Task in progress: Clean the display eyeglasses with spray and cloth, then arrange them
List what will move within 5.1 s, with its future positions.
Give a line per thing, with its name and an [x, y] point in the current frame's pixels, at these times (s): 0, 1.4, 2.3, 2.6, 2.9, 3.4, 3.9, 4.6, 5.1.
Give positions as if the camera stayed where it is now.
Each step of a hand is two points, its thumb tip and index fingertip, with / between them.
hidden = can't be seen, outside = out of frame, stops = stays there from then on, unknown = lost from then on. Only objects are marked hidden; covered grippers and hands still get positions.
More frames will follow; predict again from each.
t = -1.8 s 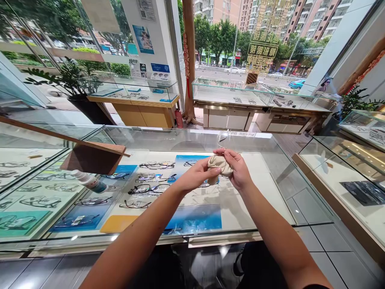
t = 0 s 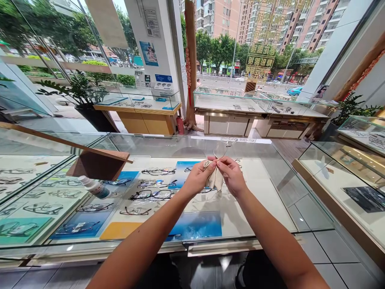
beige cleaning cloth: [214, 173] [216, 175] [222, 156] [229, 161] [231, 163] [229, 164] [197, 153] [185, 155] [185, 155]
thin metal eyeglasses with dark temple tips: [219, 159] [219, 154] [224, 164] [231, 165] [235, 162] [232, 164] [238, 160] [222, 158] [215, 159]
left hand: [218, 162]/[217, 169] [219, 176]/[219, 173] [223, 169]/[228, 152] [229, 174]/[232, 155] [232, 179]/[235, 159] [228, 172]/[235, 160] [189, 144]/[190, 144] [214, 164]/[203, 139] [218, 166]/[209, 151]
right hand: [217, 163]/[217, 165] [220, 159]/[221, 162] [229, 154]/[227, 157] [233, 154]/[231, 158] [239, 151]/[237, 155] [234, 154]/[233, 158] [244, 149]/[243, 151] [230, 156]/[226, 161] [225, 161]/[223, 167]

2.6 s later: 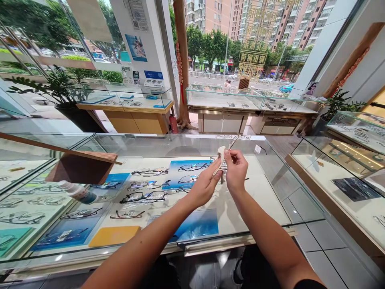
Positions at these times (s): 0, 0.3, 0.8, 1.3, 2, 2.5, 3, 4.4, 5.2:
beige cleaning cloth: [222, 159] [224, 161] [222, 162] [190, 152] [177, 154] stops
thin metal eyeglasses with dark temple tips: [224, 163] [229, 159] [226, 161] [232, 157] [215, 156] [208, 158] [207, 150] [201, 155] [204, 150]
left hand: [223, 172]/[225, 153] [226, 176]/[229, 157] [221, 170]/[229, 157] [181, 143]/[183, 143] [207, 163]/[195, 137] [212, 164]/[202, 149] [198, 154]/[184, 144] [207, 160]/[192, 148] [199, 155]/[184, 144]
right hand: [227, 151]/[225, 155] [233, 148]/[231, 152] [228, 151]/[226, 156] [238, 145]/[236, 147] [223, 154]/[220, 158] [219, 158]/[216, 164] [232, 149]/[230, 147] [209, 165]/[207, 147] [226, 151]/[223, 152]

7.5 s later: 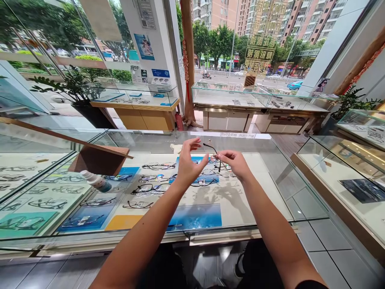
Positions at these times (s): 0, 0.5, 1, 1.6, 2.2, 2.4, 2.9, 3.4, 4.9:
thin metal eyeglasses with dark temple tips: [215, 157] [211, 155] [193, 163] [167, 188] [168, 187] [163, 181] [163, 175] [157, 172] [157, 172]
left hand: [207, 155]/[201, 139] [213, 156]/[212, 160] [192, 164]/[190, 166] [167, 203]/[167, 206] [163, 195]/[166, 193] [155, 190]/[155, 188] [156, 181]/[156, 183] [170, 184]/[170, 186] [203, 172]/[198, 174]
right hand: [217, 155]/[216, 156] [214, 157]/[212, 158] [224, 151]/[227, 162] [241, 143]/[247, 156] [245, 140]/[245, 158] [244, 141]/[245, 158] [242, 140]/[244, 159] [206, 172]/[209, 173] [236, 169]/[235, 171]

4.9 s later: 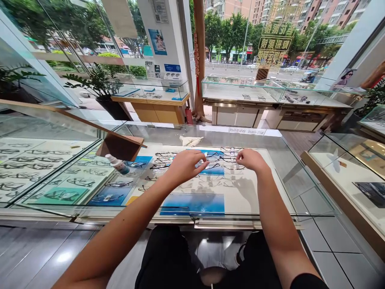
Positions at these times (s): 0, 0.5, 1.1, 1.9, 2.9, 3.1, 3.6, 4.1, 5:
clear pinkish-frame eyeglasses: [233, 166] [232, 160] [215, 146] [220, 145] [221, 146] [228, 147] [233, 144] [231, 147] [229, 142]
small white spray bottle: [118, 165] [118, 165] [118, 165] [118, 165] [118, 165] [118, 165] [118, 165] [116, 166] [199, 141]
left hand: [208, 162]/[203, 164] [210, 142]/[209, 152] [218, 151]/[216, 154] [215, 146]/[212, 151] [209, 142]/[208, 145] [210, 144]/[208, 147] [191, 151]/[189, 145] [128, 166]/[113, 161] [195, 125]/[204, 146]
right hand: [240, 163]/[239, 164] [234, 161]/[235, 163] [223, 148]/[221, 148] [223, 147]/[223, 149] [224, 147]/[226, 150] [232, 142]/[233, 143] [239, 141]/[239, 141] [236, 144]/[236, 144] [229, 145]/[232, 146]

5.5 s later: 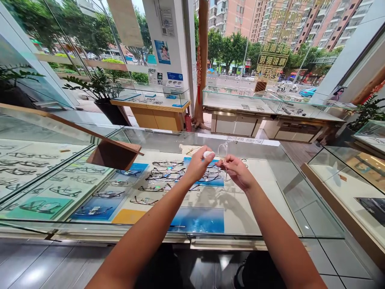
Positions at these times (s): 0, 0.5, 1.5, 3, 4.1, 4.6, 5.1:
beige cleaning cloth: [188, 149] [188, 149] [188, 149] [198, 153] [200, 148] [210, 151] [214, 155]
clear pinkish-frame eyeglasses: [223, 158] [224, 158] [233, 160] [231, 156] [232, 155] [228, 155] [228, 155]
small white spray bottle: [207, 157] [210, 158] [171, 141] [164, 148] stops
left hand: [213, 153]/[210, 158] [217, 156]/[213, 160] [175, 139]/[175, 141] [196, 156]/[195, 156] [189, 136]/[200, 139] [206, 144]/[213, 142] [212, 148]/[215, 149]
right hand: [224, 163]/[226, 164] [226, 161]/[227, 163] [234, 155]/[237, 157] [234, 154]/[236, 158] [234, 154]/[236, 157] [230, 157]/[231, 160] [230, 155]/[230, 159]

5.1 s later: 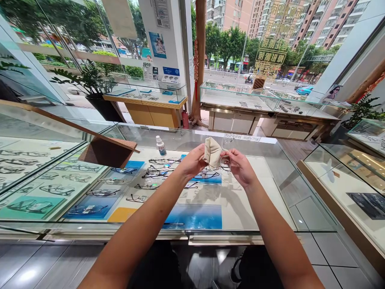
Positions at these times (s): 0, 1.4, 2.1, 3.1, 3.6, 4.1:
beige cleaning cloth: [213, 152] [221, 165] [223, 170] [220, 166] stops
left hand: [211, 145]/[214, 146] [230, 165]/[225, 168] [226, 163]/[230, 160] [225, 159]/[227, 158] stops

